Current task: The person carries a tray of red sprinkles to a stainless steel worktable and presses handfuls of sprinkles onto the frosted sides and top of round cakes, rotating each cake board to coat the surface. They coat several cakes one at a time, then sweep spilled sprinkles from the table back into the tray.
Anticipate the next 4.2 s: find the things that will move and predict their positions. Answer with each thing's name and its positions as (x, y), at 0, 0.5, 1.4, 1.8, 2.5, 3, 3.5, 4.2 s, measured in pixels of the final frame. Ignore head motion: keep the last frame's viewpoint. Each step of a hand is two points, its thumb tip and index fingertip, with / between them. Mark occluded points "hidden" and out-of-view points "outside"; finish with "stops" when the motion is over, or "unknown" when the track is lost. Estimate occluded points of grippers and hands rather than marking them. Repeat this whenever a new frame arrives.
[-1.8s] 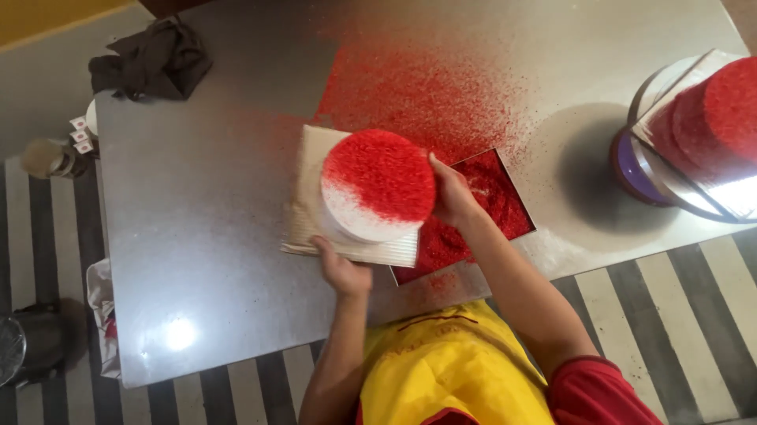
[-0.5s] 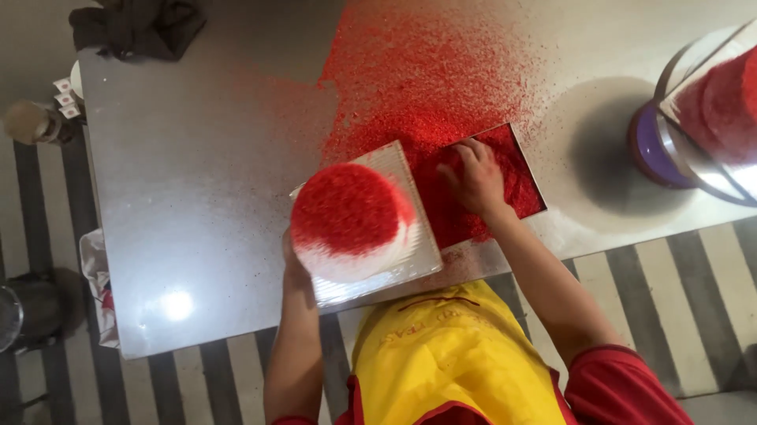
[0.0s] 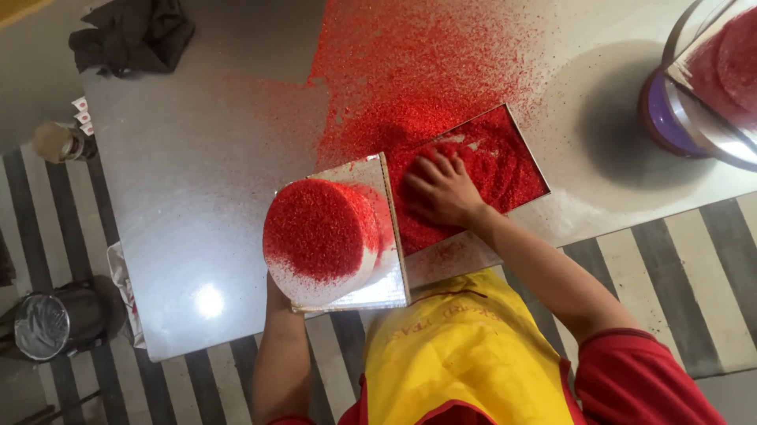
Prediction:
small round red-sprinkled cake on a square board: (330, 234) (335, 198) (311, 181) (320, 174) (338, 177) (402, 181) (360, 208) (318, 215)
left hand: (268, 218)/(283, 204) (275, 211)/(294, 192) (261, 223)/(277, 191) (272, 227)/(281, 194) (285, 226)/(296, 196) (258, 226)/(262, 188) (295, 206)/(316, 195) (266, 234)/(280, 213)
right hand: (410, 206)/(408, 172) (441, 130)/(417, 137) (419, 201)/(415, 185) (420, 113)/(400, 123) (415, 134)/(409, 133) (431, 114)/(416, 125) (411, 137)/(407, 142) (419, 209)/(421, 168)

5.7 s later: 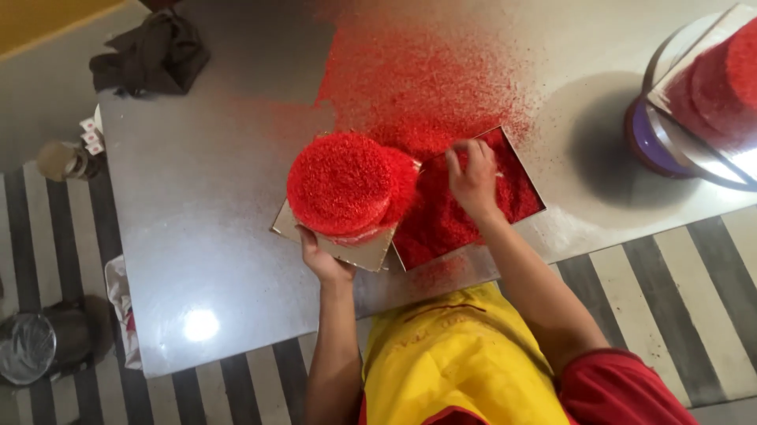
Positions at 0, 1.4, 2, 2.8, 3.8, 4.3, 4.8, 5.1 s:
small round red-sprinkled cake on a square board: (345, 191) (361, 168) (394, 144) (367, 162) hidden hidden (362, 175) (358, 130)
left hand: (294, 220)/(309, 188) (313, 211)/(327, 183) (341, 191)/(356, 170) (326, 202)/(343, 183) unknown
right hand: (445, 147)/(450, 138) (447, 145)/(442, 140) (486, 94)/(476, 74) (451, 99)/(448, 81) (479, 111)/(480, 93) (492, 125)/(487, 110) (461, 134)/(459, 111) (436, 158)/(413, 147)

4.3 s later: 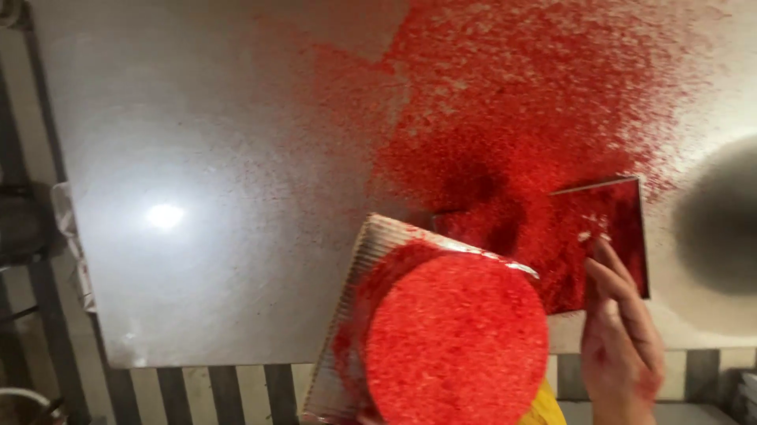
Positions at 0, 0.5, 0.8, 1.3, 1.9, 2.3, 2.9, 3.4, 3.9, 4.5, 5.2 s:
small round red-sprinkled cake on a square board: hidden (387, 302) (390, 244) (421, 258) (459, 275) (542, 271) (571, 281) (608, 340) (576, 343) (574, 349) (570, 294)
right hand: (615, 304)/(601, 263) (553, 291)/(559, 264) (515, 337)/(488, 334) (526, 279)/(500, 272) (563, 344)/(536, 281) (586, 363)/(593, 342) (613, 365)/(634, 335) (737, 320)/(688, 289) (668, 274)/(631, 245) (637, 248)/(588, 236) (650, 200)/(602, 191)

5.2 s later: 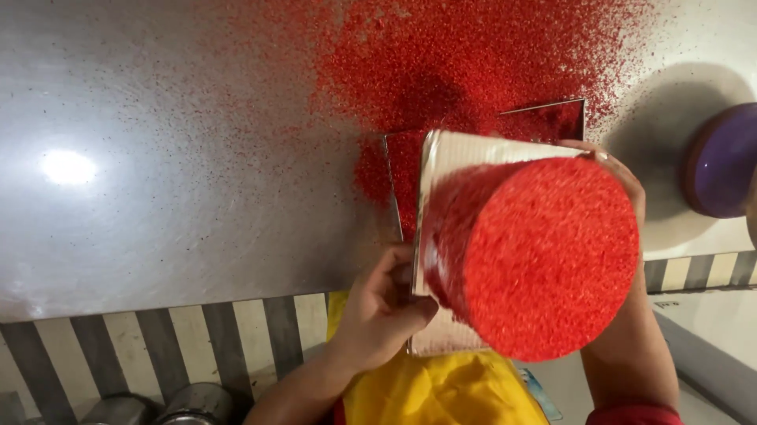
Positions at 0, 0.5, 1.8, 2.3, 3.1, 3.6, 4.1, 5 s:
small round red-sprinkled cake on a square board: (535, 251) (518, 285) (440, 207) (411, 229) (412, 169) outside outside (712, 9)
left hand: (430, 308)/(435, 268) (401, 153)/(397, 142) (385, 287)/(387, 234) (358, 332)/(357, 275) (357, 253)/(357, 194) (639, 18)/outside (650, 37)/outside outside
right hand: (608, 157)/(562, 150) (549, 169)/(524, 164) (620, 208)/(571, 187) (497, 296)/(519, 214) (554, 269)/(539, 244) (538, 332)/(530, 323) unknown

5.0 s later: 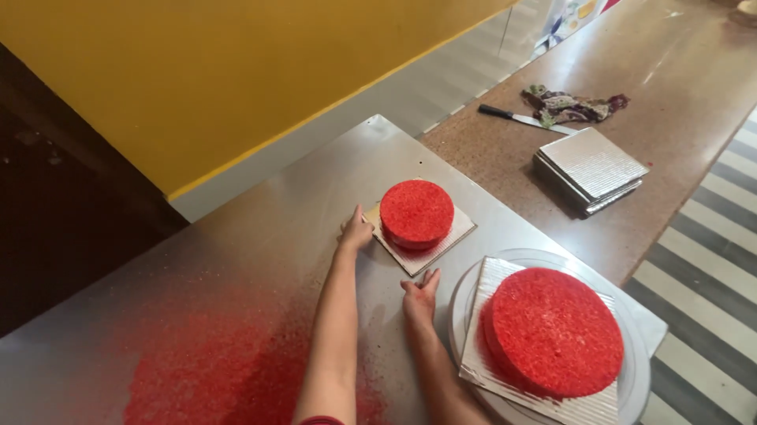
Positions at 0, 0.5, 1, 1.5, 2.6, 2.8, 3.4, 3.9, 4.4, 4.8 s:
small round red-sprinkled cake on a square board: (416, 220) (393, 251) (283, 398) outside (249, 404) (256, 384) (240, 363) (372, 185) (432, 155) (416, 182)
left hand: (370, 225)/(355, 204) (342, 262)/(348, 253) (218, 402)/(258, 373) outside outside/(184, 402) outside/(193, 389) outside/(190, 388) (318, 202)/(338, 196) (392, 176)/(401, 179) (283, 345)/(281, 339)
right hand: (403, 281)/(436, 268) (416, 283)/(420, 271) (367, 340)/(351, 328) (372, 394)/(361, 370) (342, 367)/(321, 349) (342, 365)/(321, 344) (408, 373)/(402, 363) (494, 417)/(492, 409) unknown

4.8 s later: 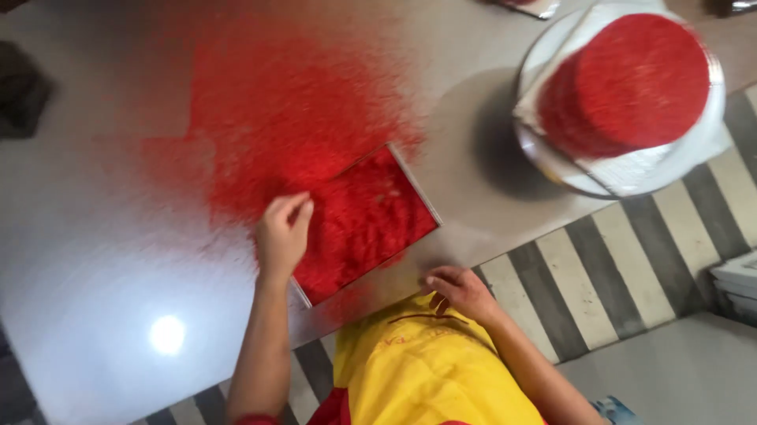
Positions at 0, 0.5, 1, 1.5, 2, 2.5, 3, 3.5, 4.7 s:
rectangular metal tray of red sprinkles: (352, 224) (358, 230) (364, 239) (423, 268) (438, 371) (431, 362) (433, 364) (433, 359) (442, 341)
left hand: (311, 200)/(309, 191) (292, 222)/(291, 217) (305, 221)/(309, 214) (259, 198)/(274, 187) (349, 236)/(362, 192) (424, 349)/(437, 307) (419, 354)/(426, 321) (314, 277)/(310, 226) (255, 270)/(217, 247)
right hand: (431, 281)/(425, 283) (398, 260)/(396, 271) (411, 255)/(404, 270) (460, 308)/(454, 302) (451, 407)/(449, 403) (436, 385)/(438, 376) (434, 389)/(438, 378) (442, 381)/(442, 368) (459, 363)/(456, 354)

